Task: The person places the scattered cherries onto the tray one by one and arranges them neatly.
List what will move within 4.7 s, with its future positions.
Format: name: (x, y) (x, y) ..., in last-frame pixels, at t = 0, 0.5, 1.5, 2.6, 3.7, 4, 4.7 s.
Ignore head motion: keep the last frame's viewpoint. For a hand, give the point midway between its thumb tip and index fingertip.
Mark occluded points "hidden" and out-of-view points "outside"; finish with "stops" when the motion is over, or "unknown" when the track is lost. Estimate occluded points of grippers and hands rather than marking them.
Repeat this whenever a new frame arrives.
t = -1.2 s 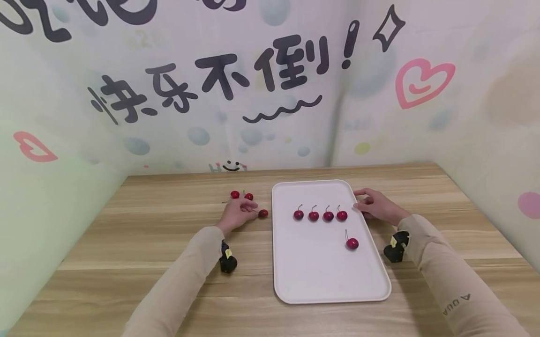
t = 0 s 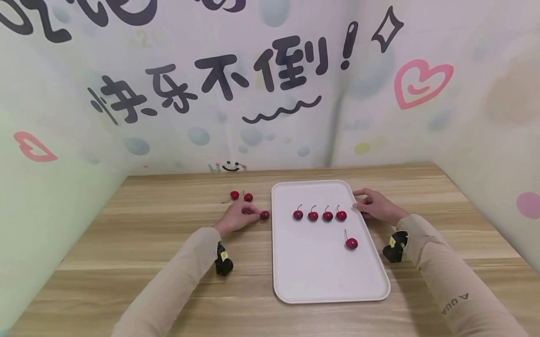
red cherry with stem: (265, 215) (263, 218) (264, 217) (312, 242) (328, 243) stops
left hand: (259, 216) (258, 214) (261, 210) (313, 229) (331, 231) stops

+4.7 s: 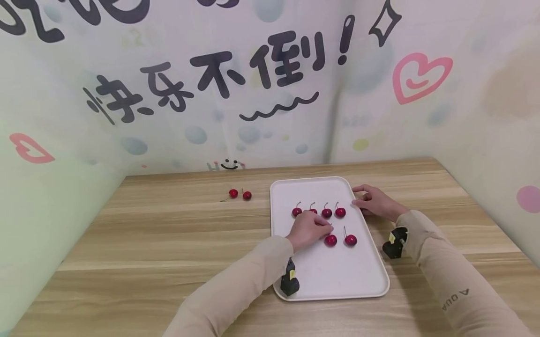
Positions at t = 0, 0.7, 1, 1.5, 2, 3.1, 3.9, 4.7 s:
left hand: (331, 227) (331, 228) (331, 228) (327, 228) (297, 216) (227, 194) (229, 201) (226, 201)

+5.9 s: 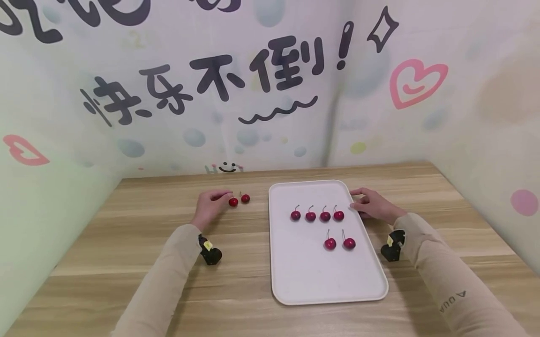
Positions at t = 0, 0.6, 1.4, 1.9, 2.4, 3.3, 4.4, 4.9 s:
red cherry with stem: (233, 202) (256, 212) (292, 232) (311, 241) stops
left hand: (231, 192) (255, 201) (296, 218) (310, 227) (313, 233) (312, 234) (244, 191) (242, 192)

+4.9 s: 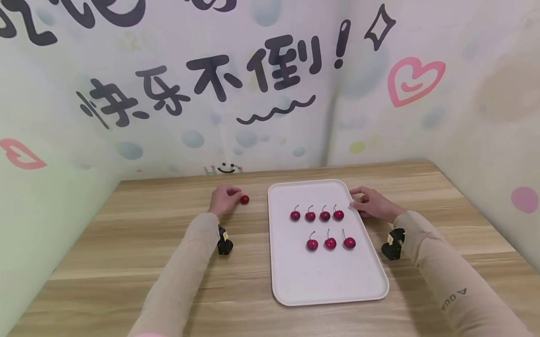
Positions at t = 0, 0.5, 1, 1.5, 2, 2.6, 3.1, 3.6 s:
red cherry with stem: (244, 199) (245, 199) (243, 201) (246, 205) (265, 217) (293, 238) (295, 245) hidden
left hand: (241, 193) (242, 192) (243, 193) (247, 194) (268, 206) (293, 225) (295, 233) unknown

